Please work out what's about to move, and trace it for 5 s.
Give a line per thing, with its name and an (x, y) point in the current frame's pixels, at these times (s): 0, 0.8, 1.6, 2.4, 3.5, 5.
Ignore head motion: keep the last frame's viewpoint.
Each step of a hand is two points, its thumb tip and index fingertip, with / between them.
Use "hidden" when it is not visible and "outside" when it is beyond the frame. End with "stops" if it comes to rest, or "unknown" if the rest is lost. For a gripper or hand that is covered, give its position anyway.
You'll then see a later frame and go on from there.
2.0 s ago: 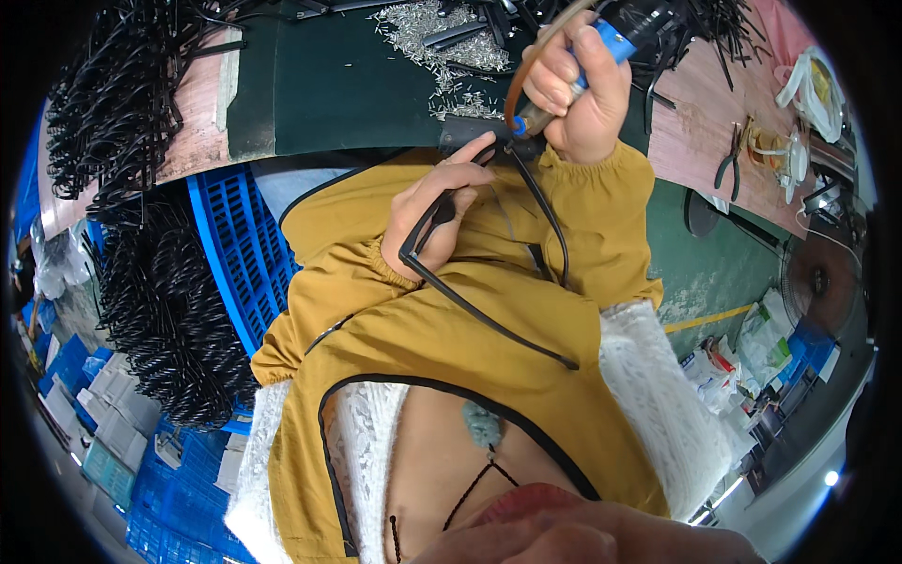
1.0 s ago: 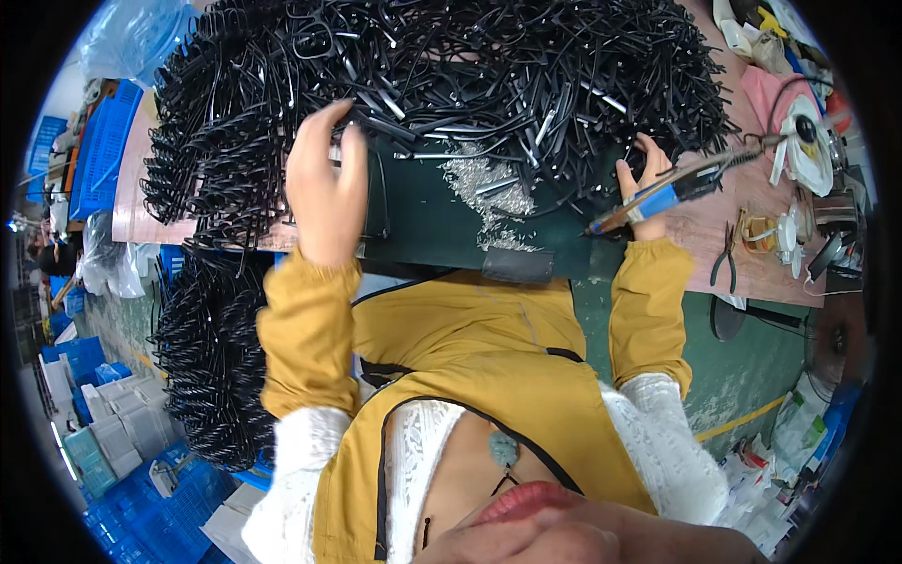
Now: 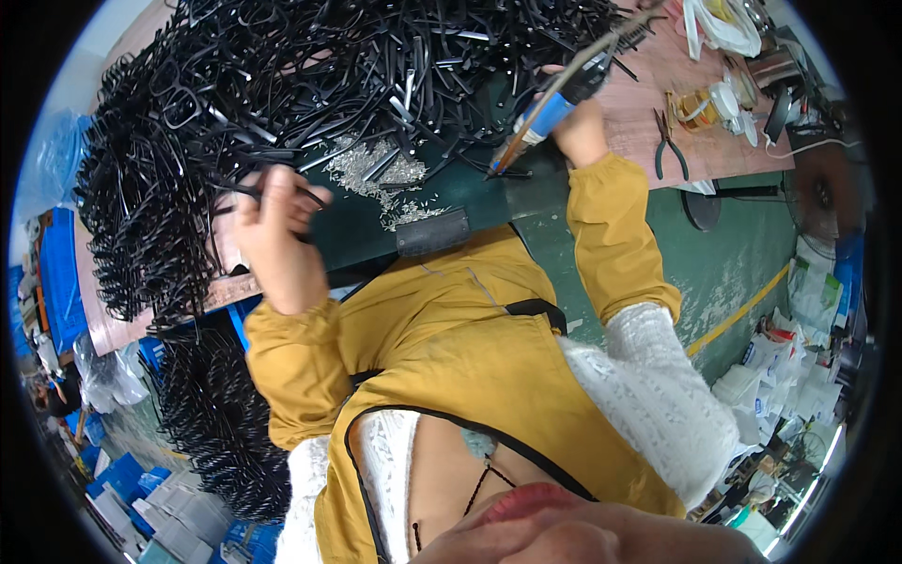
black eyeglass frame: (271, 197) (370, 259) (379, 277) (357, 261) (420, 286) (412, 282)
left hand: (266, 168)/(281, 173) (379, 238)/(351, 208) (405, 270)/(362, 242) (330, 235)/(383, 229) (420, 255)/(448, 248) (451, 279)/(399, 254)
right hand: (552, 103)/(557, 94) (465, 210)/(459, 204) (430, 222)/(419, 215) (402, 191)/(399, 183) (477, 194)/(470, 188) (434, 206)/(434, 197)

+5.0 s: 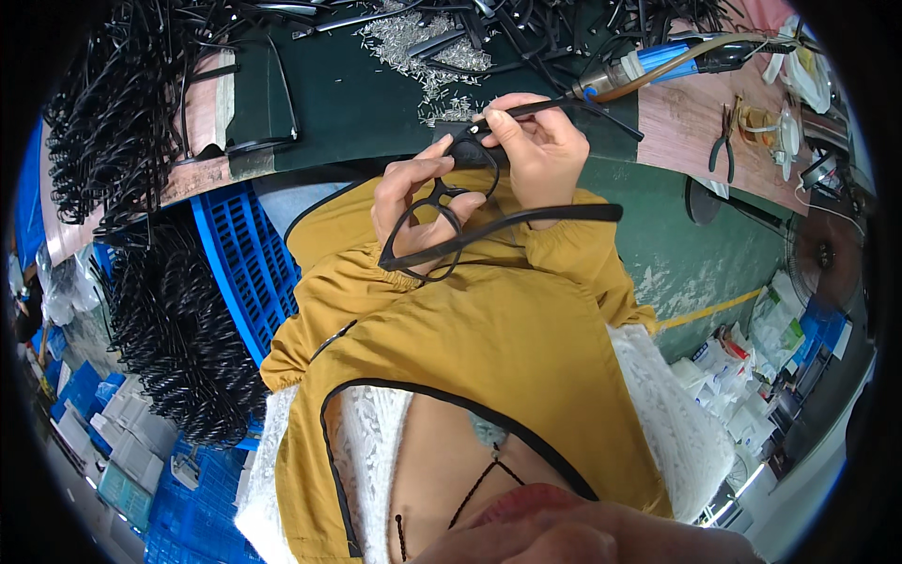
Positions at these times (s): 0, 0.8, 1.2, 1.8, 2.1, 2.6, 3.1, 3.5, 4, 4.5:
blue and black electric screwdriver: (664, 61) (664, 61) (664, 61) (597, 30) (600, 59) (585, 64) (608, 56) (628, 60) (603, 106) (674, 79)
black eyeglass frame: (438, 197) (448, 201) (498, 216) (497, 199) (489, 199) (488, 203) (474, 179) (498, 223) (477, 217) (222, 298)
left hand: (486, 204)/(432, 159) (473, 184)/(417, 141) (480, 194)/(498, 160) (464, 207)/(489, 169) (468, 208)/(490, 180) (470, 207)/(491, 183) (448, 177)/(466, 156) (484, 181)/(507, 193) (480, 183)/(498, 172) (259, 235)/(268, 184)
right hand: (490, 111)/(491, 101) (495, 114)/(493, 104) (601, 141)/(594, 125) outside (644, 21)/(588, 1) (622, 22)/(570, 0) (649, 18)/outside (668, 36)/(630, 11) (654, 116)/(588, 78) (707, 64)/(680, 47)

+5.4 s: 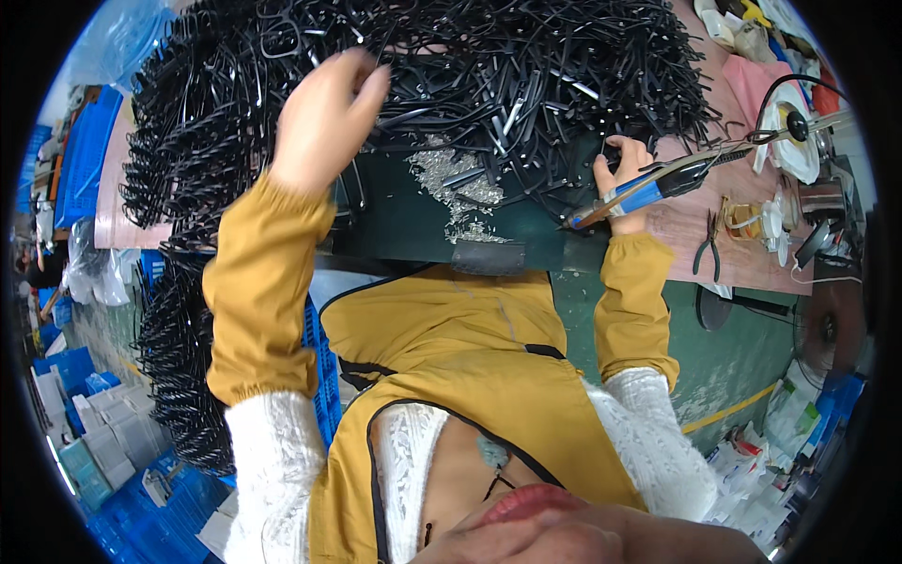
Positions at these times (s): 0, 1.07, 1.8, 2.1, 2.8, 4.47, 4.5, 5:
black eyeglass frame: hidden (443, 43) (459, 229) (438, 294) (433, 291) (459, 313) stops
left hand: (382, 77)/(369, 78) (446, 38)/(436, 46) (476, 220)/(479, 217) (463, 305)/(434, 266) (453, 286)/(423, 255) (463, 285)/(492, 278) (464, 285)/(493, 278) (462, 277)/(488, 267)
right hand: (603, 156)/(613, 140) (682, 181)/(685, 173) (533, 236)/(535, 231) (499, 234)/(502, 229) (488, 249)/(486, 235) (482, 236)/(484, 223) (482, 237)/(484, 224) (508, 245)/(508, 232)

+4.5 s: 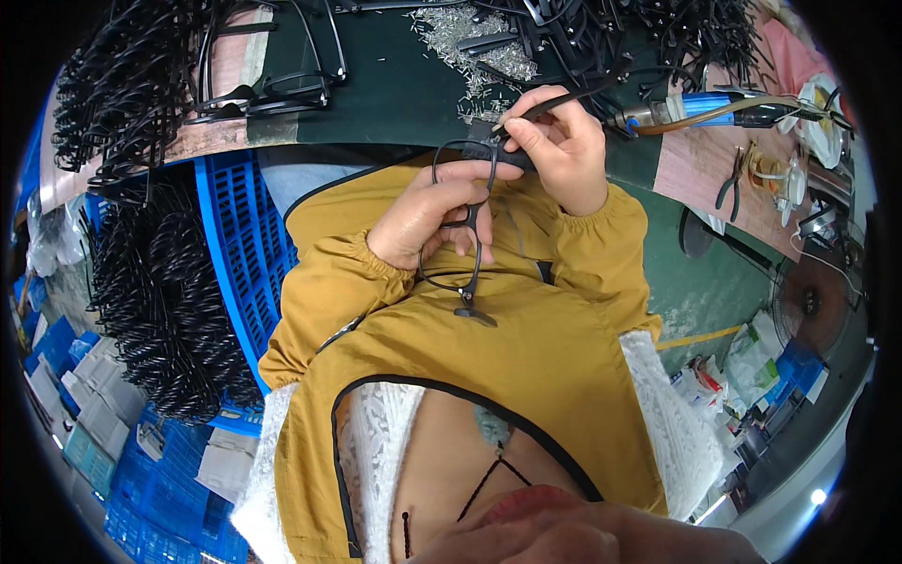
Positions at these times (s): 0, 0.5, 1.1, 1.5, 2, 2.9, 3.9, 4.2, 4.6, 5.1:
blue and black electric screwdriver: (706, 110) (706, 110) (660, 72) (658, 126) (644, 122) (667, 99) (684, 130) (708, 124) (709, 104) (714, 98)
black eyeglass frame: (469, 219) (474, 218) (462, 187) (493, 228) (485, 229) (467, 221) (469, 221) (385, 209) (177, 159) (213, 102)
left hand: (479, 183)/(512, 175) (482, 172)/(510, 160) (465, 151)/(497, 140) (512, 181)/(522, 183) (504, 182)/(523, 185) (488, 205)/(508, 179) (482, 211)/(507, 182) (399, 187)/(398, 173) (195, 160)/(134, 166) outside
right hand: (506, 121)/(509, 106) (549, 137)/(552, 120) (696, 49)/(663, 13) (673, 122)/(655, 75) (628, 100)/(617, 88) (663, 68)/(640, 41) (666, 110)/(643, 90) (706, 104)/(687, 80) (704, 87)/(695, 70) (698, 87)/(686, 68)

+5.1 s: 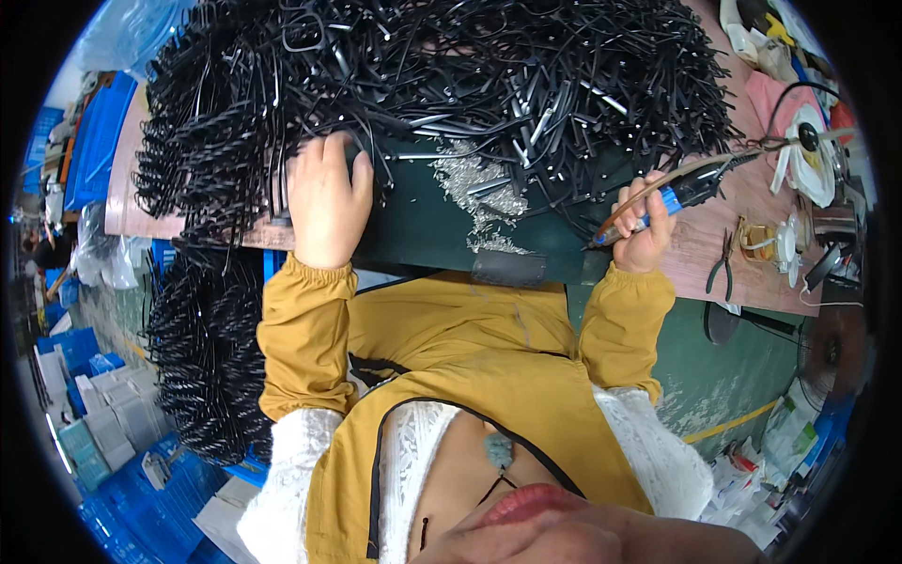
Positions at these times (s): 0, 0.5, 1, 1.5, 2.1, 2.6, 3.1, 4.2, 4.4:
black eyeglass frame: (293, 214) hidden hidden hidden (321, 224) stops
black eyeglass frame: hidden hidden (462, 5) outside (450, 241) (454, 305) (462, 307) (421, 272) (484, 322)
left hand: (363, 145)/(355, 142) (460, 29)/(463, 13) (467, 27)/(452, 15) (481, 3)/outside (442, 213)/(444, 178) (488, 315)/(455, 269) (494, 311)/(466, 269) (400, 235)/(452, 254) (487, 281)/(518, 320)
right hand: (657, 191)/(650, 175) (696, 182)/(669, 153) (638, 114)/(630, 106) (653, 112)/(655, 103) (606, 269)/(607, 266) (510, 238)/(510, 230) (505, 249)/(506, 241) (530, 258)/(521, 244) (535, 265)/(527, 256)

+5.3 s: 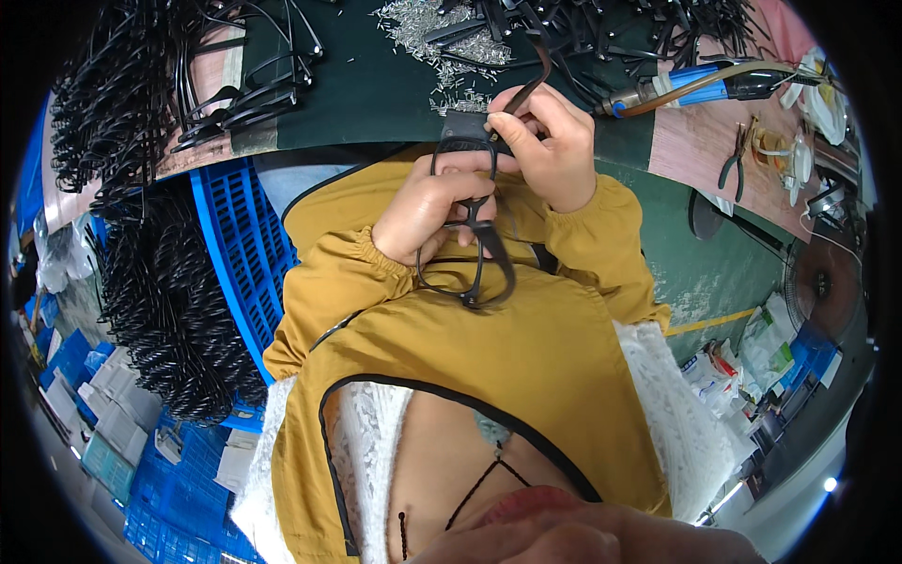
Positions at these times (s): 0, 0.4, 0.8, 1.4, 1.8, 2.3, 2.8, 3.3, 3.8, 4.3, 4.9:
blue and black electric screwdriver: (698, 85) (698, 85) (636, 49) (632, 114) (624, 110) (676, 78) (676, 78) (676, 78) (676, 78) (640, 113) (617, 120)
black eyeglass frame: (469, 214) (474, 192) (447, 176) (482, 219) (486, 220) (470, 215) (463, 213) (469, 215) (481, 228) stops
left hand: (486, 181)/(517, 171) (488, 134)/(496, 100) (442, 136)/(475, 129) (496, 169)/(512, 164) (499, 170)/(517, 168) (482, 175)/(503, 163) (482, 180)/(509, 170) (482, 176)/(509, 172) (493, 167)/(513, 172) (491, 161)/(513, 165) (489, 162)/(517, 172)
right hand: (493, 117)/(498, 104) (726, 136)/(726, 109) (685, 31)/outside (633, 119)/(617, 71) (622, 107)/(607, 71) (541, 134)/(561, 113) (514, 117)/(521, 115) (503, 117)/(507, 108) (732, 124)/(725, 102) (675, 126)/(635, 63) (627, 102)/(615, 73)

